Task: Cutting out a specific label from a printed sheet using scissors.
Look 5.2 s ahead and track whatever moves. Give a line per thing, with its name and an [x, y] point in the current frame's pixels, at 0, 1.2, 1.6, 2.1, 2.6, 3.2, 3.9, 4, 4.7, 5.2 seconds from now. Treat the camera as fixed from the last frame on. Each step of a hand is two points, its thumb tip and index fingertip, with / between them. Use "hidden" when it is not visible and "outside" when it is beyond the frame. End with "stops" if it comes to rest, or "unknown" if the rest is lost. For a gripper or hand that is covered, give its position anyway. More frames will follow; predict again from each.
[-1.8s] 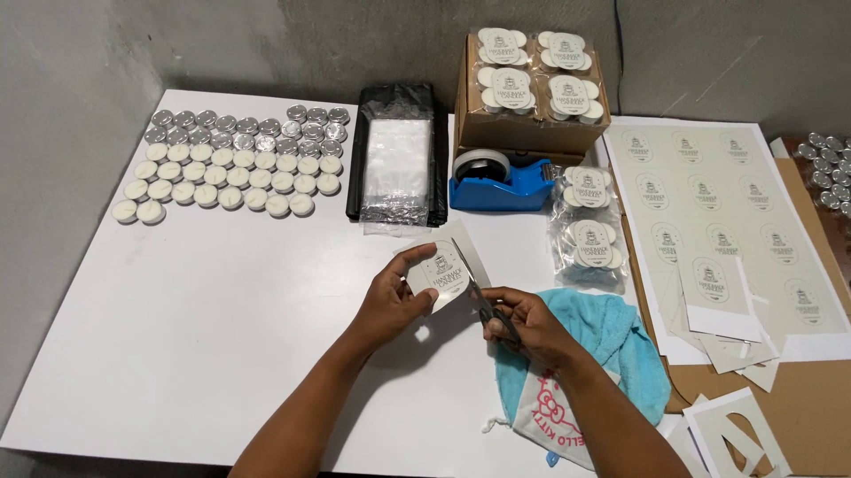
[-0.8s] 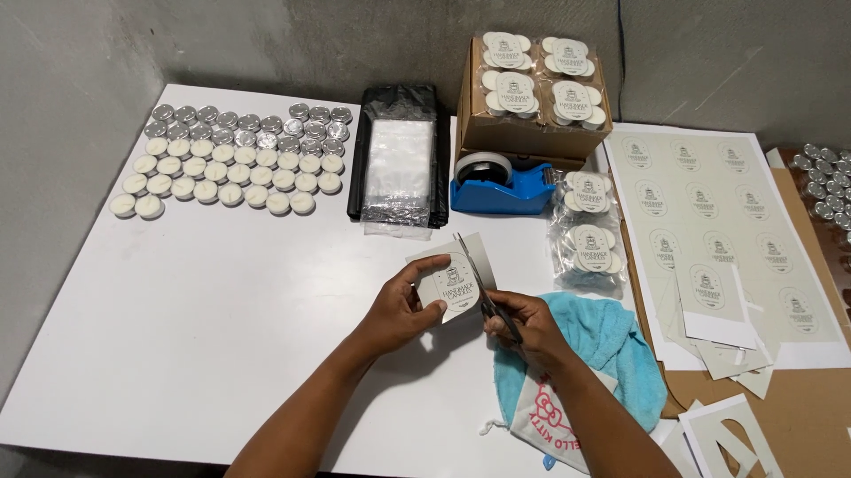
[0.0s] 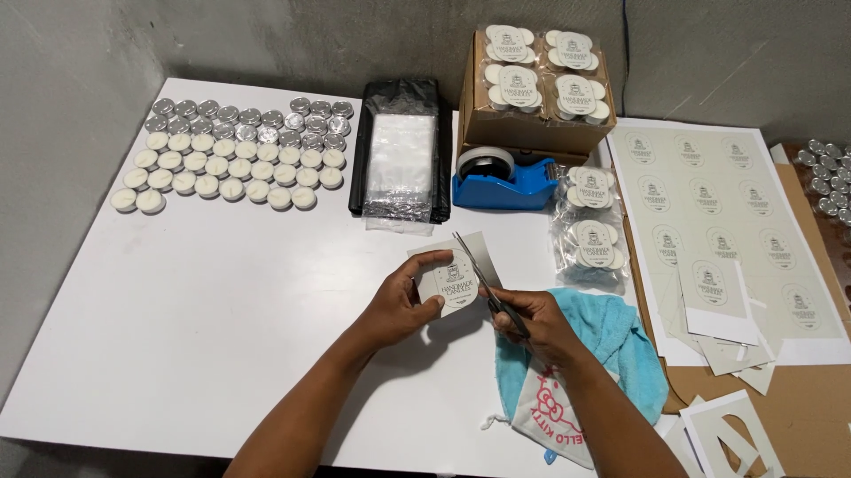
paper border piece with white edge: [473, 248] [478, 243] [483, 247] [482, 251] [481, 256] [483, 262] [482, 266] [485, 261] [483, 265] [481, 267]
left hand: [440, 303]/[452, 254] [448, 283]/[433, 250] [447, 291]/[437, 249] [446, 293]/[439, 250] [440, 287]/[437, 245] [435, 289]/[435, 246] [434, 290]/[434, 247] [432, 276]/[423, 234] [447, 289]/[435, 253] [444, 289]/[434, 252]

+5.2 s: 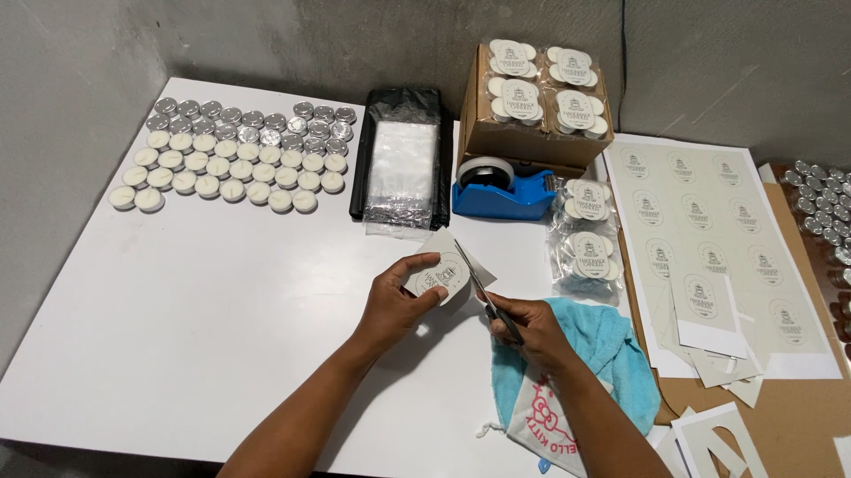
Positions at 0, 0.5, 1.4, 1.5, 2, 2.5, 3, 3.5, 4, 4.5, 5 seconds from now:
paper border piece with white edge: [481, 275] [479, 277] [455, 254] [454, 253] [454, 253] [432, 246] [423, 246] [422, 247] [423, 249] [428, 245] [433, 248]
left hand: [444, 296]/[436, 259] [442, 297]/[435, 260] [442, 305]/[440, 269] [442, 307]/[441, 269] [443, 307]/[442, 268] [431, 278]/[423, 258] [446, 293]/[431, 254] [446, 291]/[432, 256] [443, 293]/[431, 254] [441, 282]/[400, 249] [442, 286]/[406, 245]

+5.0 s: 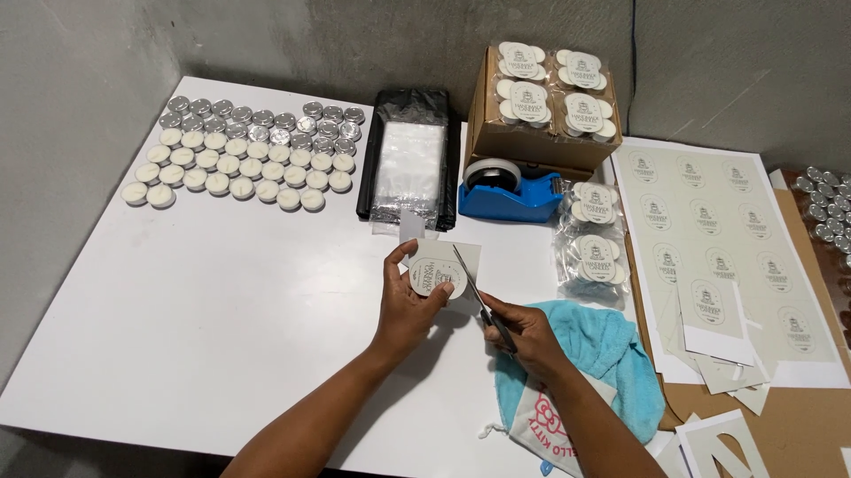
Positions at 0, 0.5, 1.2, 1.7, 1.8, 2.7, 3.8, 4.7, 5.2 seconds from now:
left hand: [448, 287]/[412, 245] [444, 286]/[413, 240] [447, 291]/[422, 240] [446, 269]/[443, 277] [447, 271]/[444, 279] [449, 274]/[443, 281] [451, 278]/[447, 283] [446, 283]/[442, 282] [445, 289]/[440, 286]

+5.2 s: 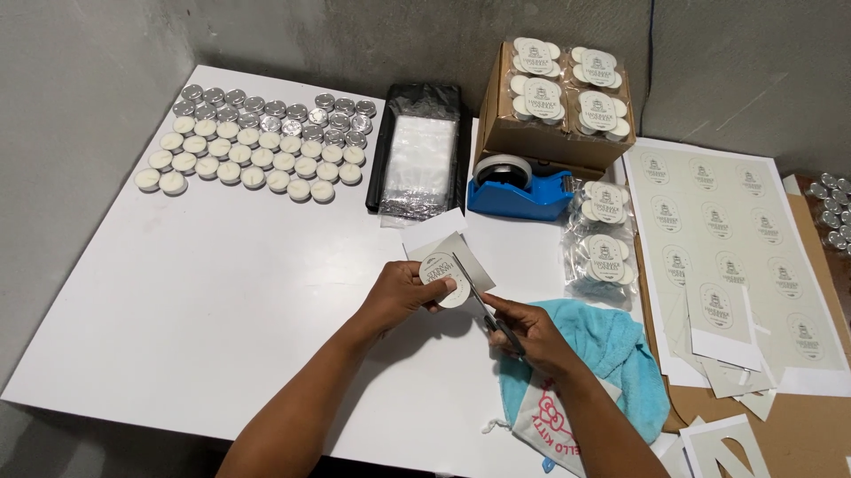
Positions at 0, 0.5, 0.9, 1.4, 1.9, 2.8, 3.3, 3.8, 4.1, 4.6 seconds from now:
left hand: [453, 285]/[447, 281] [452, 277]/[445, 252] [449, 283]/[445, 254] [453, 278]/[450, 250] [453, 277]/[449, 249] [458, 285]/[457, 256] [458, 285]/[455, 256] [464, 292]/[465, 264] stops

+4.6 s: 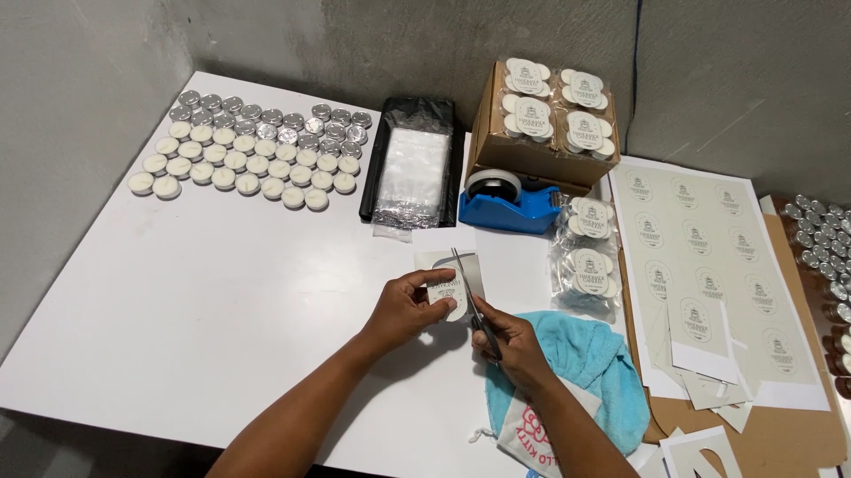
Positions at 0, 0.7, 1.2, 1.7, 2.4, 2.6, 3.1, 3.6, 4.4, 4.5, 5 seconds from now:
paper border piece with white edge: [452, 255] [451, 252] [452, 252] [459, 249] [470, 262] [470, 265] [471, 269] [470, 273] stops

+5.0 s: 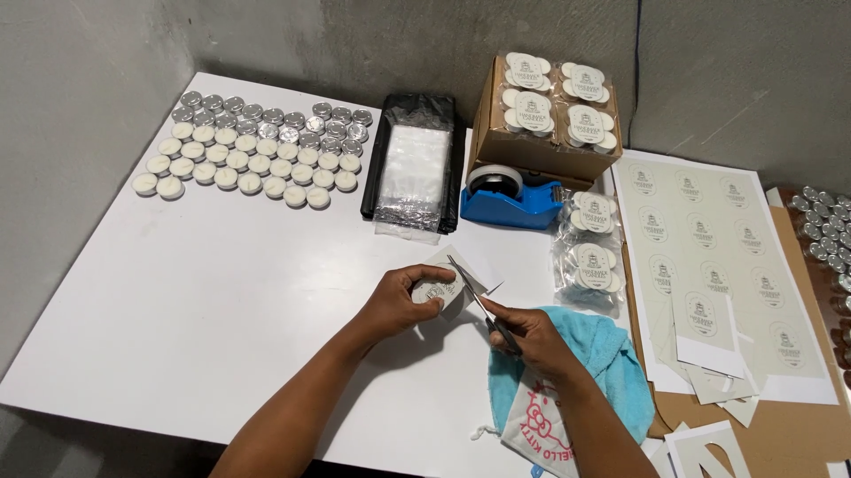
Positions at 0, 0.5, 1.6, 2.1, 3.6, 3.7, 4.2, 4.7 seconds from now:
black-handled scissors: [484, 309] [485, 310] [558, 300] [492, 272] [764, 374] [754, 377] [716, 367] [724, 359]
oval printed label: [437, 288] [437, 288] [418, 262] [404, 249] [422, 260] [431, 266] [443, 280] [464, 303]
paper border piece with white edge: [472, 274] [467, 294] [709, 348] stops
left hand: [440, 303]/[451, 274] [438, 305]/[450, 275] [410, 275]/[423, 238] [402, 266]/[399, 224] [409, 266]/[415, 231] [419, 268]/[415, 239] [428, 271]/[427, 263] [453, 296]/[447, 277]
right hand: [486, 336]/[479, 299] [489, 337]/[483, 301] [565, 334]/[561, 311] [488, 299]/[486, 275] [733, 388]/[758, 386] [727, 394]/[745, 389] [720, 394]/[701, 393] [486, 324]/[479, 303]

